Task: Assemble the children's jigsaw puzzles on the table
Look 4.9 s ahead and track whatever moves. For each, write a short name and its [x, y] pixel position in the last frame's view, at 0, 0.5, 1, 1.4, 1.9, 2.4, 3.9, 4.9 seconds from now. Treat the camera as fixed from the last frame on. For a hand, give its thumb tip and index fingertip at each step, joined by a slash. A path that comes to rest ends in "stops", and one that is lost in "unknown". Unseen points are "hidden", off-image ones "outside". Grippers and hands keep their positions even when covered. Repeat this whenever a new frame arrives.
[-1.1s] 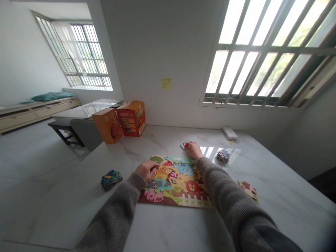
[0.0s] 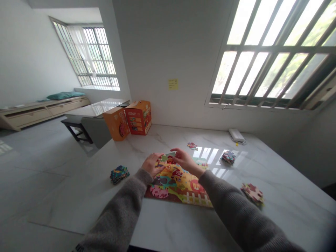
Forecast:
left hand: [164, 165]/[164, 155] [162, 166]/[163, 157] [162, 161]/[163, 154] [164, 158]/[166, 152] [165, 160]/[166, 153] [169, 166]/[172, 161] [164, 166]/[167, 163] [164, 166]/[167, 163]
right hand: [171, 157]/[171, 153] [176, 159]/[174, 156] [180, 167]/[178, 163] [180, 167]/[178, 163] [180, 167]/[178, 163] [180, 167]/[179, 163] [190, 148]/[187, 146] [191, 145]/[190, 145]

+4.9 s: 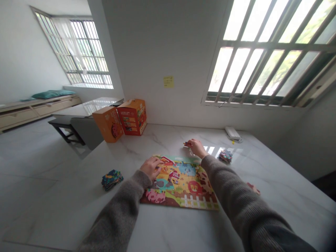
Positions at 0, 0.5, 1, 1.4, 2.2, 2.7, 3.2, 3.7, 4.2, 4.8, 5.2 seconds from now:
dark red and yellow puzzle piece: [187, 146] [169, 157] [170, 160] [169, 163] [163, 163] [166, 165] [168, 166] [174, 158] [171, 161] [157, 168] [163, 166]
left hand: [160, 167]/[163, 164] [166, 162]/[165, 156] [167, 167]/[166, 154] [152, 155]/[152, 150] [156, 175]/[151, 166] [156, 175]/[152, 165] [154, 175]/[155, 162] [163, 171]/[164, 167] [157, 165]/[157, 165] [144, 175]/[146, 174] [145, 176]/[148, 173]
right hand: [187, 144]/[187, 144] [172, 157]/[173, 159] [174, 156]/[172, 160] [173, 159]/[172, 162] [169, 160]/[167, 160] [171, 160]/[170, 160] [172, 160]/[172, 160] [178, 153]/[178, 153] [176, 156]/[176, 155] [163, 164]/[160, 162] [168, 164]/[165, 161]

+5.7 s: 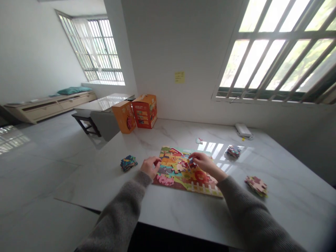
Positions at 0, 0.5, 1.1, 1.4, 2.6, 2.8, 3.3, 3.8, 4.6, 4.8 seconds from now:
dark red and yellow puzzle piece: [191, 162] hidden hidden hidden [195, 168] [195, 168] [195, 169] [183, 158] [168, 157] [166, 158]
left hand: [159, 163]/[161, 163] [158, 163]/[160, 162] [159, 164]/[161, 163] [160, 164]/[162, 164] [157, 167]/[165, 165] [156, 168]/[165, 166] [157, 168]/[165, 165] [162, 173]/[168, 169] stops
right hand: [193, 160]/[189, 159] [181, 167]/[180, 160] [175, 170]/[174, 159] [173, 171]/[177, 162] [198, 172]/[194, 166] [199, 172]/[195, 166] [199, 171]/[197, 166] [184, 156]/[182, 158] [170, 157]/[166, 155] [170, 161]/[166, 161]

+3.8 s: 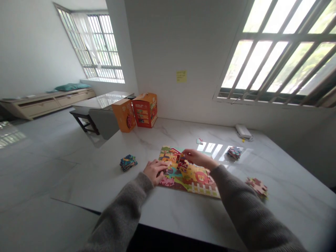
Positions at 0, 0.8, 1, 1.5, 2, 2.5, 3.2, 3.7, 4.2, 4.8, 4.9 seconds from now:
dark red and yellow puzzle piece: [183, 158] [168, 157] [166, 158] [165, 158] [166, 157] [165, 158] [167, 159] [166, 157] stops
left hand: [162, 173]/[168, 169] [163, 173]/[168, 171] [162, 173]/[167, 171] [162, 173]/[167, 172] [162, 173]/[167, 172] [162, 173]/[167, 172] [163, 167]/[166, 162] [157, 164]/[159, 159] [154, 161]/[158, 156] stops
right hand: [184, 157]/[182, 158] [170, 157]/[166, 155] [170, 161]/[166, 161] [169, 161]/[166, 162] [170, 166]/[164, 161] [171, 164]/[166, 161] [173, 166]/[167, 163] [171, 167]/[167, 162] [169, 166]/[165, 161] [169, 173]/[164, 169] [169, 173]/[164, 169]

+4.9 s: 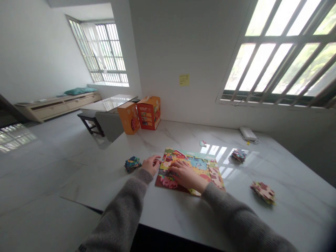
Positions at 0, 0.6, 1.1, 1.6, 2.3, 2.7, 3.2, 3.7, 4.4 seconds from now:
pale green puzzle piece with red corner: [203, 144] [203, 144] [202, 144] [203, 145] [174, 146] [176, 147] [172, 150] stops
left hand: [158, 162]/[161, 158] [158, 162]/[161, 159] [160, 162]/[163, 160] [160, 163]/[164, 161] [161, 162]/[165, 160] [161, 162]/[165, 160] [165, 154]/[166, 150] [165, 155]/[167, 152] [166, 155]/[168, 152]
right hand: [172, 175]/[168, 171] [179, 164]/[175, 159] [204, 147]/[202, 144] [203, 148]/[203, 143] [173, 145]/[172, 146] [179, 146]/[174, 146] [176, 155]/[173, 154] [177, 157]/[172, 153] [174, 157]/[173, 154]

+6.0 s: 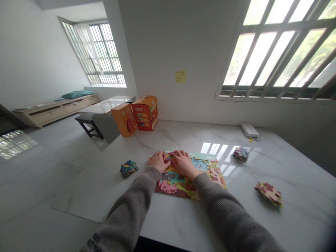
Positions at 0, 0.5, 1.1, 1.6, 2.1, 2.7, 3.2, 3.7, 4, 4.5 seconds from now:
dark red and yellow puzzle piece: hidden [166, 161] [165, 162] [165, 162] [165, 162] [165, 163] [165, 163] [163, 166] stops
left hand: [169, 161]/[164, 157] [164, 170]/[164, 158] [161, 172]/[166, 162] [162, 174]/[166, 162] [161, 167]/[165, 159] [164, 169]/[166, 161] [160, 176]/[166, 161] [161, 177]/[166, 164] [161, 176]/[164, 167] [159, 182]/[164, 171]
right hand: [173, 160]/[171, 155] [173, 159]/[171, 155] [173, 159]/[170, 155] [173, 159]/[171, 155] [190, 151]/[186, 147] [192, 171]/[193, 168] [189, 176]/[190, 170] [190, 170]/[188, 169] stops

